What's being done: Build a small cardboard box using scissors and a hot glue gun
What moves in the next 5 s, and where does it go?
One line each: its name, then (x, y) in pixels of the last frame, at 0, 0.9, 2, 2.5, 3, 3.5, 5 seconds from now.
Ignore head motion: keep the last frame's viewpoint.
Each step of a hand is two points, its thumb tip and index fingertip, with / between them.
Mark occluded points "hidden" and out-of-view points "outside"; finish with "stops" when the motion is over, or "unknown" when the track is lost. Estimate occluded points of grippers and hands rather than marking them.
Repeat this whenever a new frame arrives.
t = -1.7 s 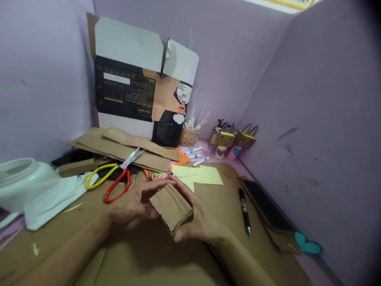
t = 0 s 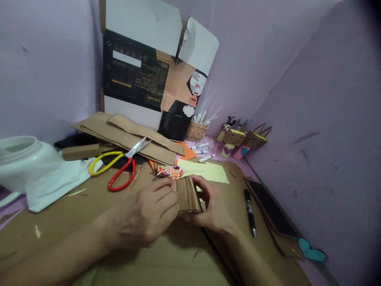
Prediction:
small cardboard box: (186, 195) (192, 191) (187, 186) (178, 185) (164, 204) stops
left hand: (171, 211)/(182, 215) (194, 210)/(189, 175) (187, 190)/(180, 169) (178, 199)/(171, 173) (143, 221)/(154, 165) (169, 196)/(163, 173) (146, 164)/(159, 165)
right hand: (183, 217)/(185, 179) (188, 210)/(192, 175) (191, 196)/(194, 165) (207, 189)/(208, 178) (201, 191)/(203, 203) (183, 194)/(183, 190) (154, 237)/(171, 177)

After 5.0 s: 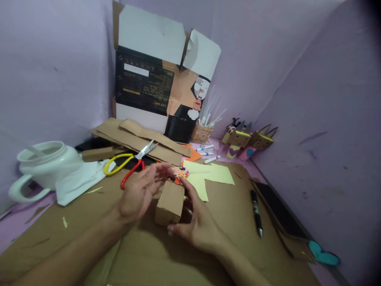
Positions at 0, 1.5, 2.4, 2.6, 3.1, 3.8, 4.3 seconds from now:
small cardboard box: (170, 203) (178, 201) (183, 195) (185, 200) (184, 200) (184, 198) (184, 191)
left hand: (156, 164)/(167, 165) (179, 197)/(172, 175) (182, 212)/(184, 185) (186, 217)/(187, 193) (176, 215)/(181, 195) (184, 214)/(184, 195) (182, 212)/(182, 184)
right hand: (164, 229)/(178, 177) (190, 207)/(190, 184) (184, 218)/(195, 175) (179, 222)/(182, 184) (182, 215)/(191, 177) (180, 213)/(184, 189) (189, 202)/(191, 178)

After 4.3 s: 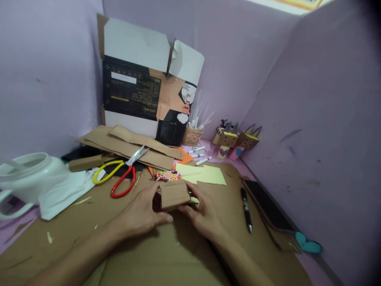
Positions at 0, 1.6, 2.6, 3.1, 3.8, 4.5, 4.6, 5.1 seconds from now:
small cardboard box: (174, 195) hidden (214, 190) (214, 190) (216, 194) (215, 195) stops
right hand: (180, 205)/(180, 181) (186, 211)/(186, 182) (248, 183)/(245, 180) (237, 185)/(231, 177) (243, 197)/(236, 187) (215, 210)/(219, 177) (211, 212)/(214, 179) (210, 205)/(215, 190)

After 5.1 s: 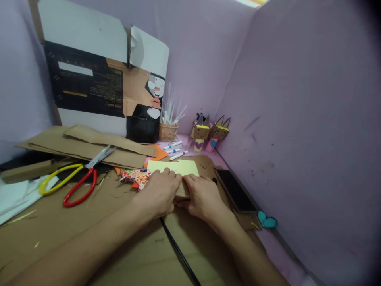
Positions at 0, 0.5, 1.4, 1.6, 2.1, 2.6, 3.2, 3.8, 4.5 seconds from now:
small cardboard box: (182, 191) (183, 191) (184, 189) (181, 189) (173, 187) (180, 187) (180, 196) stops
left hand: (175, 198)/(177, 185) (176, 200)/(177, 184) (175, 200)/(177, 180) (169, 208)/(176, 171) (159, 194)/(165, 176) (148, 165)/(142, 151) (139, 160)/(129, 181) (171, 202)/(170, 176) (170, 178)/(169, 173)
right hand: (178, 200)/(183, 184) (180, 204)/(181, 174) (179, 205)/(181, 175) (181, 206)/(185, 169) (179, 211)/(181, 170) (182, 199)/(183, 175) (207, 170)/(207, 161) (215, 167)/(216, 181) (205, 169)/(202, 169)

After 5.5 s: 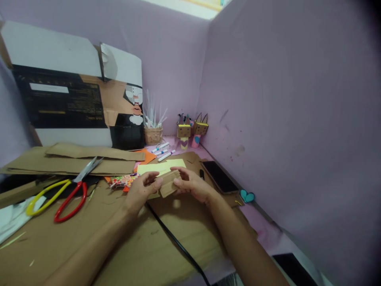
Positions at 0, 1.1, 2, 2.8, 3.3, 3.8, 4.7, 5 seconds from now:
small cardboard box: (170, 184) (168, 186) (168, 186) (163, 181) (169, 191) (168, 196) stops
yellow paper sheet: (160, 168) (160, 168) (160, 168) (160, 168) (160, 168) (155, 174) (164, 137) (158, 147)
colorful patterned hot glue gun: (124, 182) (124, 182) (124, 182) (124, 182) (124, 182) (109, 186) (100, 182) (105, 186)
left hand: (164, 179)/(160, 174) (165, 199)/(160, 170) (164, 201)/(165, 176) (164, 196)/(157, 167) (134, 173)/(131, 184) (141, 187)/(136, 183) (121, 189)/(120, 187) (120, 165)/(121, 167)
right hand: (174, 181)/(171, 169) (175, 201)/(169, 170) (175, 196)/(175, 176) (176, 195)/(174, 166) (177, 207)/(172, 176) (177, 173)/(177, 168) (177, 144)/(177, 144) (174, 152)/(171, 149)

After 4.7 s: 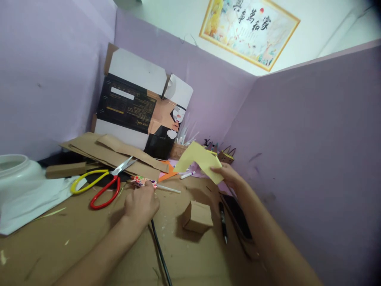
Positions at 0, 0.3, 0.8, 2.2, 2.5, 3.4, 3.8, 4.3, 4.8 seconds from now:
yellow paper sheet: (198, 158) (203, 170) (192, 184) (200, 196) (200, 178) (206, 201) (207, 204) (196, 203) (198, 206)
colorful patterned hot glue gun: (146, 184) (161, 189) stops
left hand: (152, 194)/(149, 192) (164, 173)/(159, 174) (178, 189)/(178, 187) (188, 188)/(185, 189) (190, 158)/(190, 168) (201, 196)/(188, 203) (200, 201)/(191, 206) (194, 212)/(188, 221) (190, 208)/(182, 217)
right hand: (207, 168)/(206, 168) (215, 179)/(208, 174) (221, 180)/(213, 172) (246, 192)/(223, 201) (225, 205)/(218, 203) (217, 199)/(217, 211) (216, 203)/(220, 214) (207, 205)/(210, 211) (206, 209)/(202, 212)

